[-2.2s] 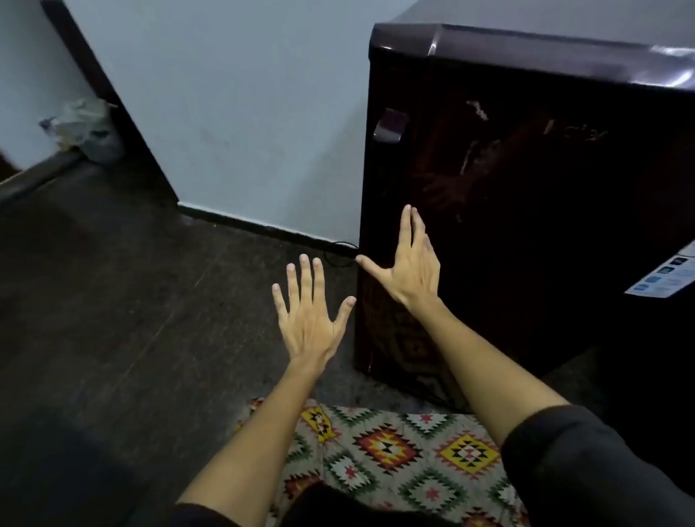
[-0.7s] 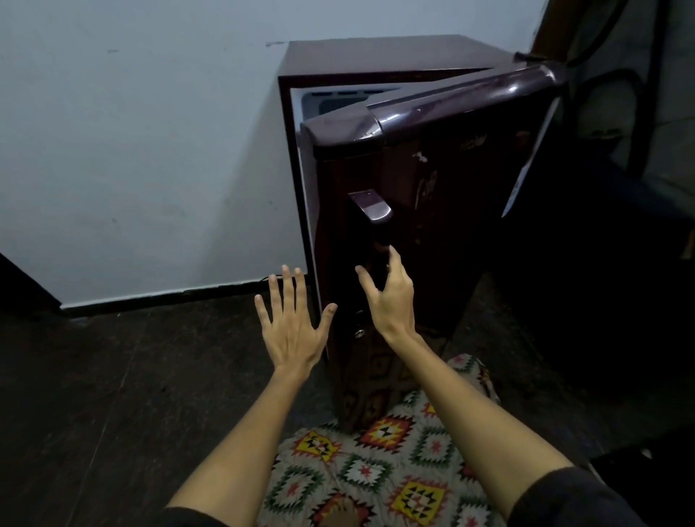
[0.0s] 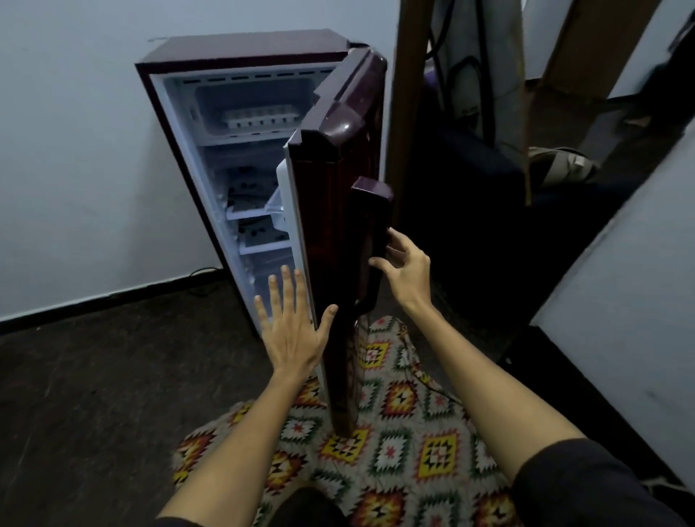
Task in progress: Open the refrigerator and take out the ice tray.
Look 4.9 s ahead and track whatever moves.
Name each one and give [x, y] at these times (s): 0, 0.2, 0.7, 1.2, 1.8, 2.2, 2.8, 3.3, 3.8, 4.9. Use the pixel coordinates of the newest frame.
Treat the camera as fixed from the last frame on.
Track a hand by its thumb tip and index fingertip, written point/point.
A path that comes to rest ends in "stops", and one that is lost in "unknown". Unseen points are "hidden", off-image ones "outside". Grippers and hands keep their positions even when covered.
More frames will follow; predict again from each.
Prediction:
maroon refrigerator door: [337, 239] [354, 237] [384, 236] [390, 239] [427, 231] stops
white plastic ice tray: [262, 117] [262, 117] [262, 117] [262, 117] [262, 117] [262, 117] [262, 117] [261, 116] [259, 115] [316, 251]
left hand: [331, 302]/[293, 271] [362, 298]/[324, 262] [404, 287]/[366, 247] [405, 297]/[368, 255] [337, 322]/[303, 293] [270, 245]/[242, 229] [236, 134]/[222, 125] [223, 115]/[218, 111] [218, 117]/[214, 117] [285, 206]/[292, 203]
right hand: [370, 261]/[387, 228] [411, 259]/[424, 231] [484, 241]/[497, 226] [510, 270]/[522, 254] [379, 319]/[394, 304] [303, 241]/[319, 230] [282, 125]/[290, 120] [294, 106]/[298, 103] [296, 108]/[295, 113] [374, 272]/[363, 272]

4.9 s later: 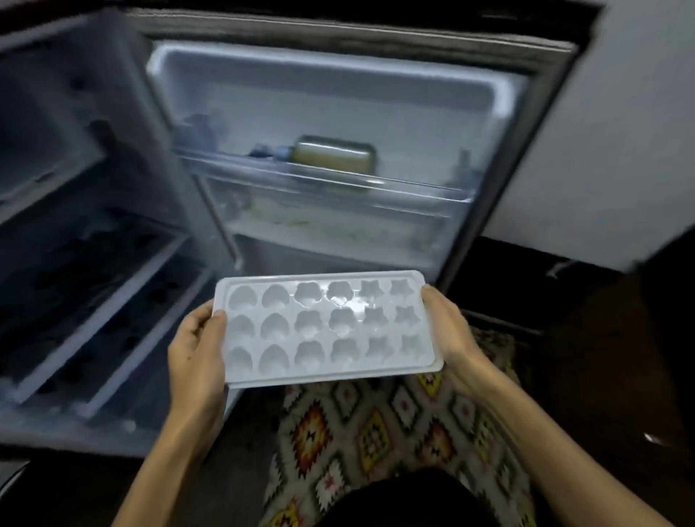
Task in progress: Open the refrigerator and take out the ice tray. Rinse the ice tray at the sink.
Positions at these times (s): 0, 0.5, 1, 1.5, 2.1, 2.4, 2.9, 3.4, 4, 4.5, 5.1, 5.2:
white plastic ice tray: [326, 328] [620, 397] outside outside outside outside outside outside outside outside outside outside
left hand: [229, 310]/[238, 297] [542, 311]/[562, 311] outside outside outside outside outside outside outside outside outside outside
right hand: [429, 294]/[406, 303] outside outside outside outside outside outside outside outside outside outside outside

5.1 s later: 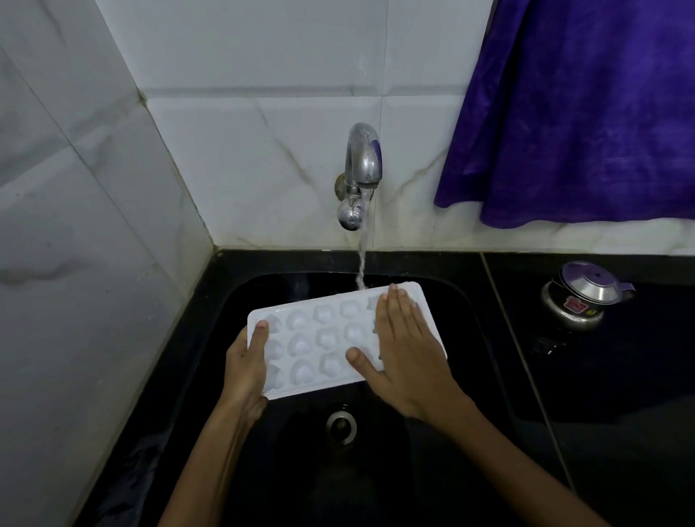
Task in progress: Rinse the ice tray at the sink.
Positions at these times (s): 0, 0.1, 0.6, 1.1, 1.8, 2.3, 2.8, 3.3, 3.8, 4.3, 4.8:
white plastic ice tray: [342, 339] [341, 336] [355, 338] [368, 334] [391, 339] [402, 337] [405, 336] [373, 340] [354, 348] [338, 354] [351, 368]
left hand: [261, 319]/[274, 317] [259, 316]/[273, 316] [271, 313]/[286, 316] [267, 307]/[292, 314] [295, 307]/[322, 315] [307, 303]/[334, 312] [310, 299]/[339, 308] [282, 309]/[315, 319] [259, 320]/[292, 327] [241, 329]/[277, 333] [251, 346]/[271, 358]
right hand: [354, 350]/[383, 289] [336, 370]/[355, 305] [330, 384]/[345, 316] [340, 391]/[347, 327] [361, 333]/[356, 291] [339, 337]/[328, 297] [332, 338]/[324, 297] [352, 343]/[347, 301] [383, 358]/[386, 310] [395, 367]/[397, 320] [431, 354]/[428, 334]

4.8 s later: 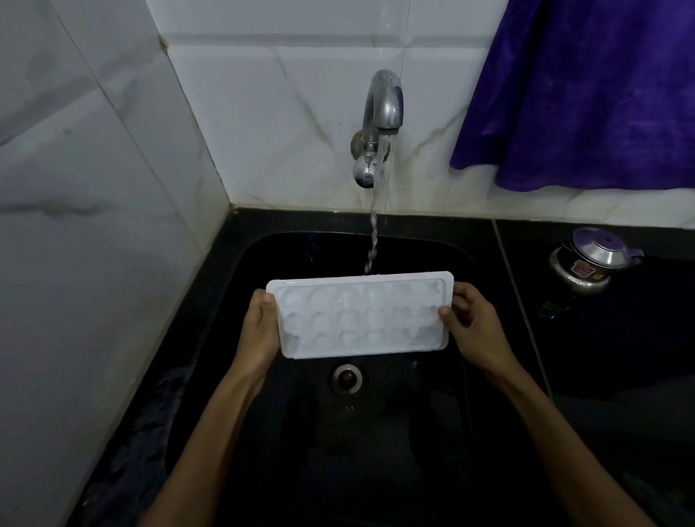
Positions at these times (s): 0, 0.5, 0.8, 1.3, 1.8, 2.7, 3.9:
white plastic ice tray: [362, 315] [370, 360] [375, 362] [362, 313] [363, 284] [385, 290] [373, 300]
left hand: [269, 290]/[287, 302] [278, 370]/[291, 372] [275, 376]/[287, 383] [268, 298]/[291, 292] [287, 286]/[298, 274] [306, 284]/[316, 273] [286, 300]/[297, 286]
right hand: [438, 306]/[436, 287] [462, 375]/[449, 367] [460, 365]/[459, 377] [457, 322]/[452, 334] [378, 262]/[394, 230] [363, 279]/[374, 239] [370, 329]/[366, 285]

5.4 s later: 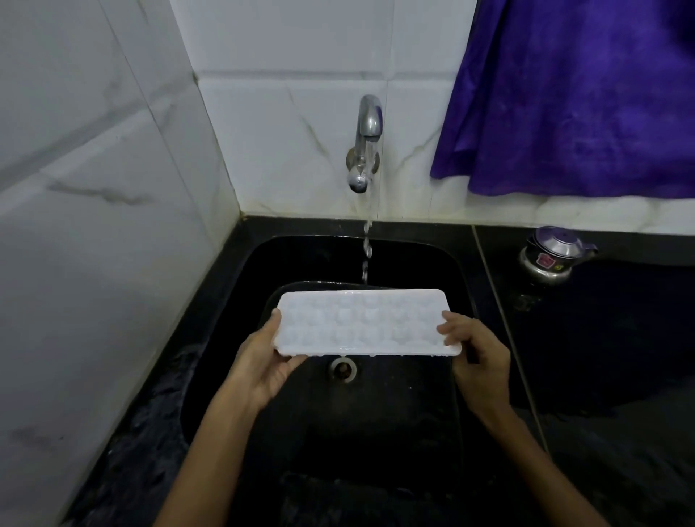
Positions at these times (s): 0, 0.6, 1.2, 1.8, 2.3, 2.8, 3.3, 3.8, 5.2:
white plastic ice tray: [365, 323] [316, 293] [315, 277] [321, 266] [318, 265] [320, 263] [320, 258] [333, 258] [356, 269]
left hand: [276, 311]/[298, 316] [240, 292]/[249, 292] [246, 278]/[255, 285] [252, 264]/[266, 272] [243, 262]/[253, 270] [248, 259]/[260, 268] [249, 258]/[260, 268] [261, 254]/[273, 264] [285, 260]/[299, 270]
right hand: [457, 344]/[443, 340] [363, 265]/[366, 269] [345, 260]/[360, 247] [346, 251]/[365, 236] [364, 247]/[372, 254] [371, 246]/[377, 256] [368, 266]/[387, 257] [380, 278]/[395, 267] [363, 273]/[373, 245]

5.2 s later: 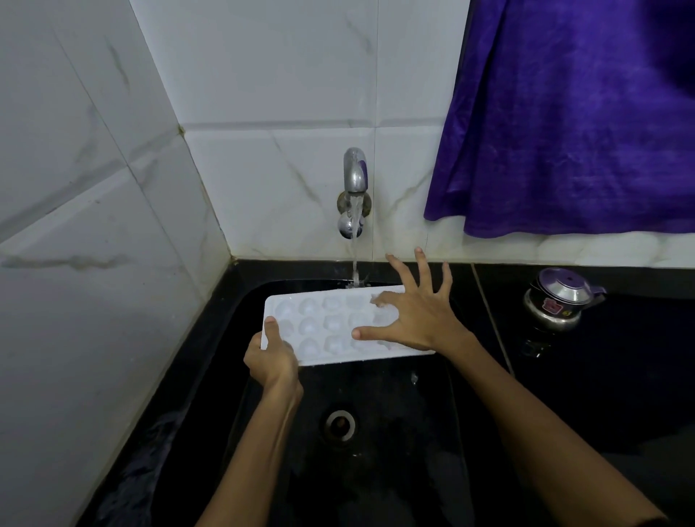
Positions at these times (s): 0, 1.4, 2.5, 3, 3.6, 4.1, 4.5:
white plastic ice tray: [347, 324] [349, 318] [370, 309] [359, 305] [371, 312] [377, 299] [381, 299]
left hand: [270, 317]/[286, 328] [272, 315]/[290, 330] [294, 303]/[308, 312] [284, 301]/[301, 315] [296, 305]/[311, 315] [303, 294]/[318, 306] [307, 296]/[323, 308]
right hand: [353, 335]/[366, 297] [378, 352]/[390, 339] [349, 322]/[365, 289] [356, 349]/[367, 299] [360, 351]/[374, 307] [374, 336]/[392, 324] [382, 331]/[397, 322]

